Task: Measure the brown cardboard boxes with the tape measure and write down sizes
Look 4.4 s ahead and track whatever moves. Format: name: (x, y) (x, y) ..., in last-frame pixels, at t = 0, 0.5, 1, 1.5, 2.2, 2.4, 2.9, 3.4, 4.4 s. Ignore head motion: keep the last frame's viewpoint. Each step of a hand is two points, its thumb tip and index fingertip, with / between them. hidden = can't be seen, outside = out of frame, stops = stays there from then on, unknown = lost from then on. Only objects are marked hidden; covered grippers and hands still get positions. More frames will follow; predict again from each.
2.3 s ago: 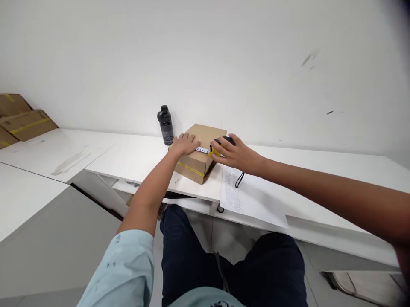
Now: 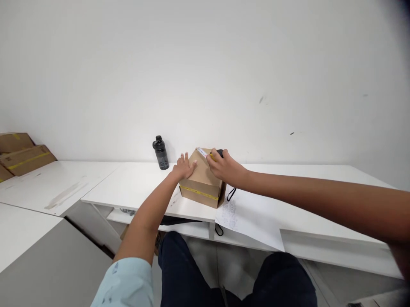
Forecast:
brown cardboard box with yellow tape: (202, 177) (204, 191) (210, 190) (209, 186) (209, 186) (209, 186) (196, 183) (188, 185) (188, 185)
yellow and black tape measure: (217, 157) (219, 160) (224, 174) (227, 195) (226, 193) (226, 193) (234, 172) (218, 168) (237, 165)
left hand: (196, 160)/(187, 153) (201, 157)/(198, 157) (220, 160)/(215, 157) (220, 158)/(216, 156) (218, 158)/(214, 158) (217, 156)/(213, 157) (190, 148)/(183, 148) unknown
right hand: (216, 166)/(210, 161) (220, 171)/(214, 167) (221, 188)/(214, 182) (223, 216)/(209, 205) (220, 209)/(210, 200) (222, 209)/(211, 199) (234, 183)/(230, 179) (218, 180)/(218, 182) (240, 179)/(230, 179)

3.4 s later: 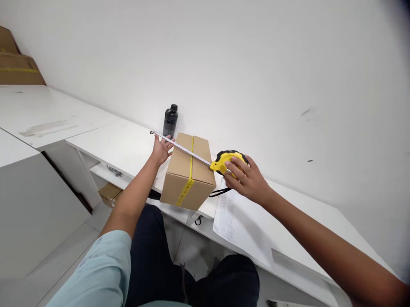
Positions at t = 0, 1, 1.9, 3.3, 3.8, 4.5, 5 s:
yellow and black tape measure: (230, 163) (247, 168) (229, 160) (230, 161) (226, 161) (220, 160) (214, 157)
red and black pen: (238, 181) (238, 181) (238, 181) (238, 181) (238, 181) (271, 190) (258, 189)
right hand: (225, 176)/(224, 177) (243, 182)/(234, 179) (226, 175)/(215, 172) (237, 175)/(242, 158) (241, 183)/(234, 179) (258, 180)/(248, 183) (240, 182)/(242, 191)

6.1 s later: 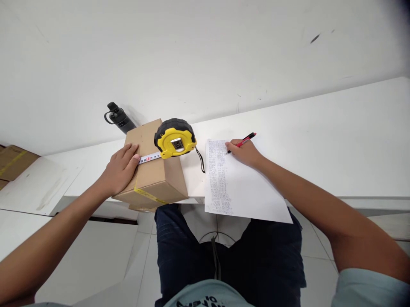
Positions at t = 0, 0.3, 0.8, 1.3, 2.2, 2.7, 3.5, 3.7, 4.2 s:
brown cardboard box with yellow tape: (149, 166) (149, 166) (149, 166) (149, 166) (149, 166) (149, 166) (149, 166) (149, 166) (159, 161)
yellow and black tape measure: (175, 139) (175, 139) (175, 138) (175, 138) (181, 140) (183, 142) (178, 148) (181, 143) (178, 145)
left hand: (137, 154)/(138, 145) (137, 154)/(138, 145) (137, 154)/(138, 145) (137, 154)/(138, 145) (139, 156)/(139, 148) (141, 159)/(141, 152) (140, 162)/(141, 154) (142, 156)/(142, 150) (149, 145)/(152, 137)
right hand: (224, 144)/(232, 152) (226, 143)/(233, 151) (228, 144)/(234, 152) (229, 144)/(234, 152) (233, 144)/(239, 151) (244, 143)/(240, 140) (166, 155)/(162, 137) (164, 138)/(169, 130) (164, 144)/(158, 137)

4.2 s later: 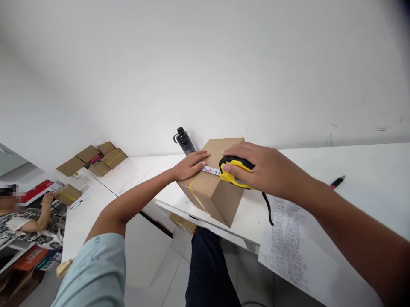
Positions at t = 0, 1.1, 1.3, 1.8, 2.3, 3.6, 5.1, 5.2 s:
brown cardboard box with yellow tape: (213, 181) (219, 178) (218, 177) (223, 194) (220, 186) stops
yellow and black tape measure: (238, 171) (240, 166) (267, 141) (258, 153) (251, 151) (268, 172) (224, 181) (224, 183)
left hand: (206, 164)/(210, 157) (203, 153)/(202, 141) (206, 159)/(207, 146) (227, 160)/(212, 143) (224, 145)/(224, 139) (231, 143)/(231, 137) unknown
right hand: (224, 168)/(219, 160) (231, 157)/(223, 151) (262, 133)/(252, 126) (256, 142)/(244, 135) (243, 149)/(235, 143) (278, 177)/(247, 144) (212, 197)/(216, 163) (210, 203)/(216, 167)

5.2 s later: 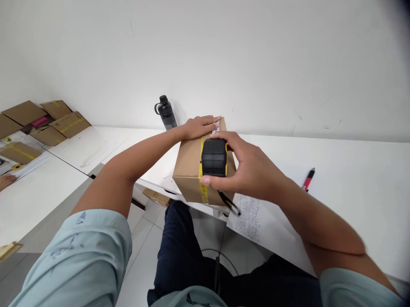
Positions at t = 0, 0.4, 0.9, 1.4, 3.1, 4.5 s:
brown cardboard box with yellow tape: (202, 164) (202, 164) (202, 164) (202, 164) (185, 195) (194, 176)
yellow and black tape measure: (215, 159) (216, 218) (217, 199) (217, 206) (256, 165) (284, 161)
left hand: (219, 126)/(222, 118) (219, 125)/(221, 116) (216, 126)/(220, 119) (215, 125)/(216, 120) (175, 145)/(177, 150) (191, 131)/(185, 143)
right hand: (199, 179)/(206, 142) (199, 260)/(199, 186) (200, 234)/(203, 180) (206, 244)/(192, 192) (278, 175)/(243, 131) (284, 150)/(273, 133)

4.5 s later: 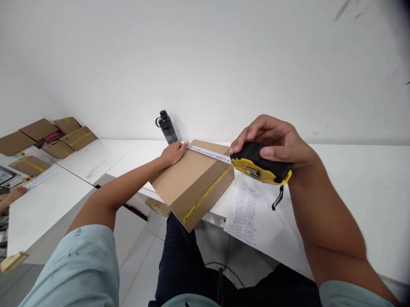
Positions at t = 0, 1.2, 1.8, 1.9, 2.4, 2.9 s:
yellow and black tape measure: (261, 164) (224, 158) (227, 159) (227, 161) (244, 166) (238, 191)
left hand: (188, 140)/(184, 152) (194, 144)/(186, 154) (197, 147)/(189, 155) (198, 147)/(190, 155) (199, 144)/(197, 155) (200, 144)/(199, 155)
right hand: (259, 153)/(251, 140) (222, 147)/(222, 143) (218, 150)/(212, 150) (218, 152)/(212, 152) (238, 154)/(231, 155) (216, 169)/(218, 175)

